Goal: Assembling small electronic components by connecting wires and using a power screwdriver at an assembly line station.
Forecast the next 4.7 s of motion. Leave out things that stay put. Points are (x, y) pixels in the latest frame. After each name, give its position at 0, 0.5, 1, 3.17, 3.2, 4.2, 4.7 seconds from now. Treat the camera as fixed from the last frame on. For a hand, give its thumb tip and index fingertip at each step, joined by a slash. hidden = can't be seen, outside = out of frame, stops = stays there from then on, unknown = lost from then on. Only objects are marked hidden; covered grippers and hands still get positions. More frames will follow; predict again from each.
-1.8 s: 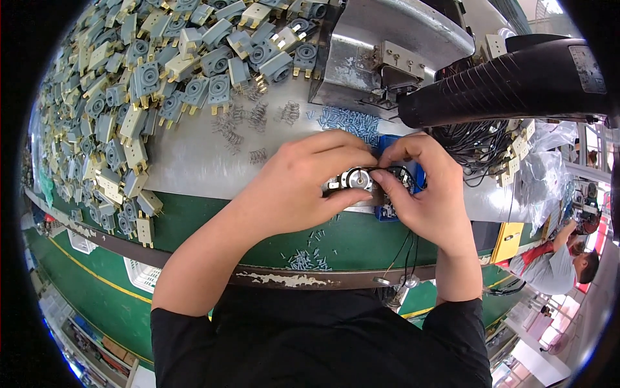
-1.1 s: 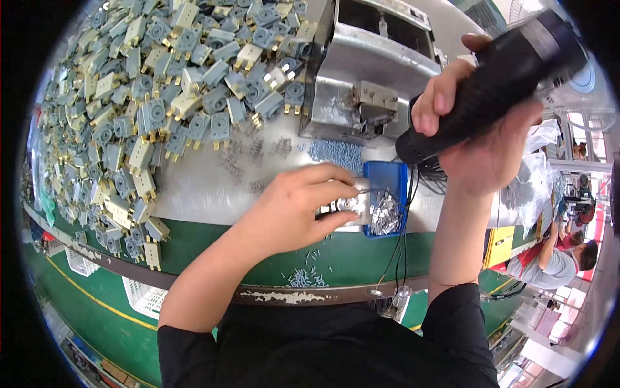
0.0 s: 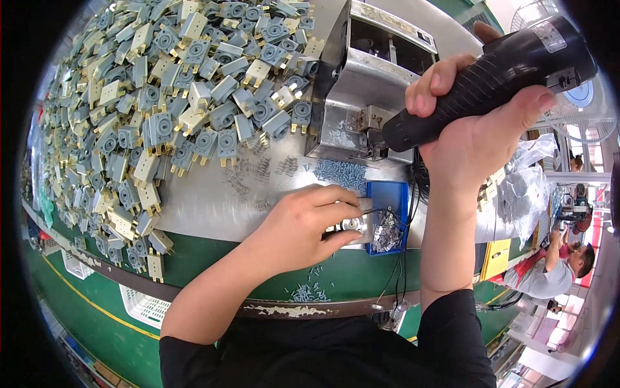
black power screwdriver: (489, 82) (500, 98) (474, 218) (487, 100) (487, 100) (448, 211) (453, 215)
right hand: (562, 111)/(462, 23) (579, 173)/(486, 39) (544, 319)/(496, 112) (578, 143)/(484, 39) (576, 137)/(482, 39) (525, 310)/(440, 131) (512, 328)/(465, 126)

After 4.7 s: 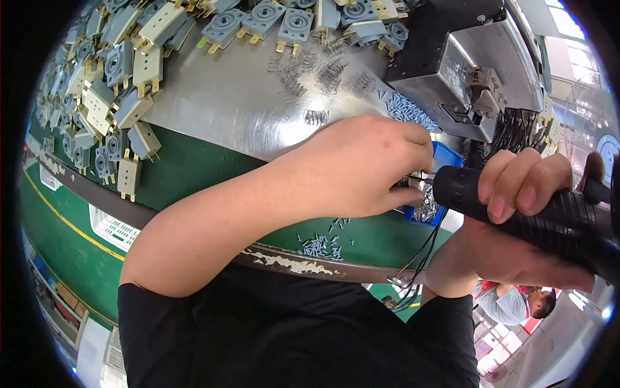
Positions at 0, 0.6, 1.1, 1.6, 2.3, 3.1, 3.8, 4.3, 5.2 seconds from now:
black power screwdriver: (538, 213) (524, 227) (570, 180) (561, 141) stops
grey and beige switch with black wires: (412, 181) (412, 181) (408, 178) (405, 203) (423, 206) (551, 197) hidden hidden hidden
left hand: (405, 193)/(418, 170) (400, 189)/(419, 168) (406, 190)/(424, 168) (404, 209)/(416, 197) (411, 225)/(420, 209) (391, 274)/(409, 254) (386, 284)/(414, 272) (378, 292)/(390, 300) (395, 286)/(395, 281)
right hand: (560, 333)/(600, 151) (534, 348)/(591, 196) (604, 263)/(600, 113) (549, 233)/(558, 185) (414, 217)/(436, 192) (547, 193)/(534, 188) (426, 253)/(440, 242) (386, 269)/(407, 248) (521, 274)/(521, 240)

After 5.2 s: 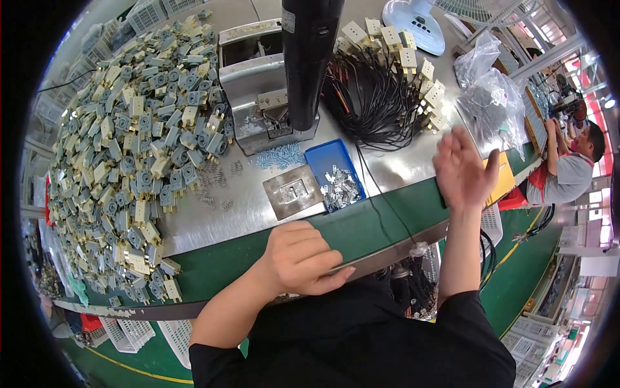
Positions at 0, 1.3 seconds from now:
left hand: (347, 265)/(334, 261) (276, 200)/(281, 196)
right hand: (493, 156)/(454, 134) (313, 196)/(305, 187)

